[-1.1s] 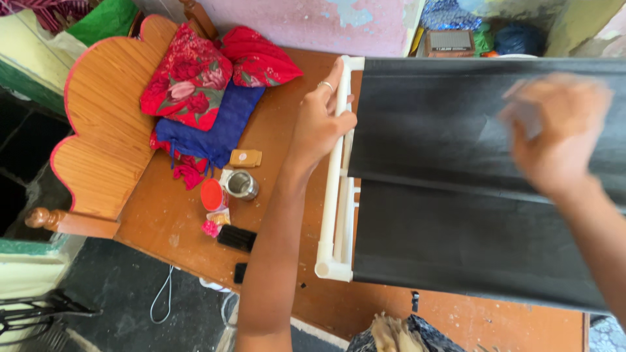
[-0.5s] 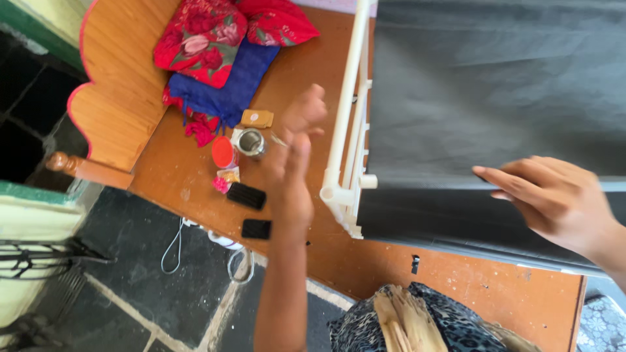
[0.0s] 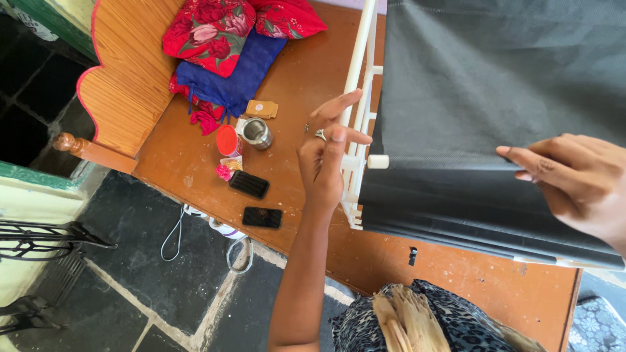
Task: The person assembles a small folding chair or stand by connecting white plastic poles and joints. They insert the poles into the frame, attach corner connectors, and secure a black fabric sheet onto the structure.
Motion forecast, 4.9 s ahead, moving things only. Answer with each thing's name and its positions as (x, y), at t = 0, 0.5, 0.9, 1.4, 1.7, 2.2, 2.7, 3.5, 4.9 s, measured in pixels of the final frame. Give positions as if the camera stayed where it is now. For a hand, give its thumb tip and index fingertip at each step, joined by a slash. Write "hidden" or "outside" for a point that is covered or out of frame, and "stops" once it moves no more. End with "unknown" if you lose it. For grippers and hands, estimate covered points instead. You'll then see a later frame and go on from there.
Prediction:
white pole rack with black fabric shelves: (518, 108) (518, 109) (512, 110) (533, 111) (558, 128) (559, 107) (569, 120) outside outside
left hand: (341, 130)/(372, 140) (333, 122)/(359, 149) (330, 119)/(359, 150) (344, 116)/(357, 138) (336, 125)/(344, 131) (298, 49)/(305, 65) outside outside outside
right hand: (533, 165)/(500, 150) (526, 164)/(495, 147) (517, 164)/(490, 152) (497, 170)/(483, 150) outside outside outside outside outside

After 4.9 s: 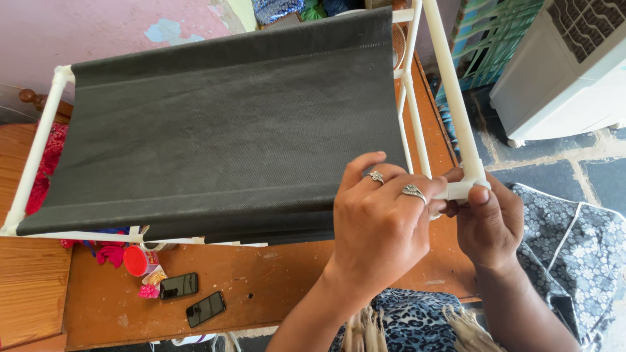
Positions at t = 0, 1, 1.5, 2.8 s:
white pole rack with black fabric shelves: (245, 142) (232, 141) (229, 145) (211, 151)
left hand: (437, 196)/(440, 190) (401, 215)/(394, 212) (368, 245)/(338, 257) (397, 90)/(393, 80)
right hand: (488, 191)/(446, 182) (454, 188)/(394, 183) (424, 84)/(432, 52) (452, 73)/(422, 73)

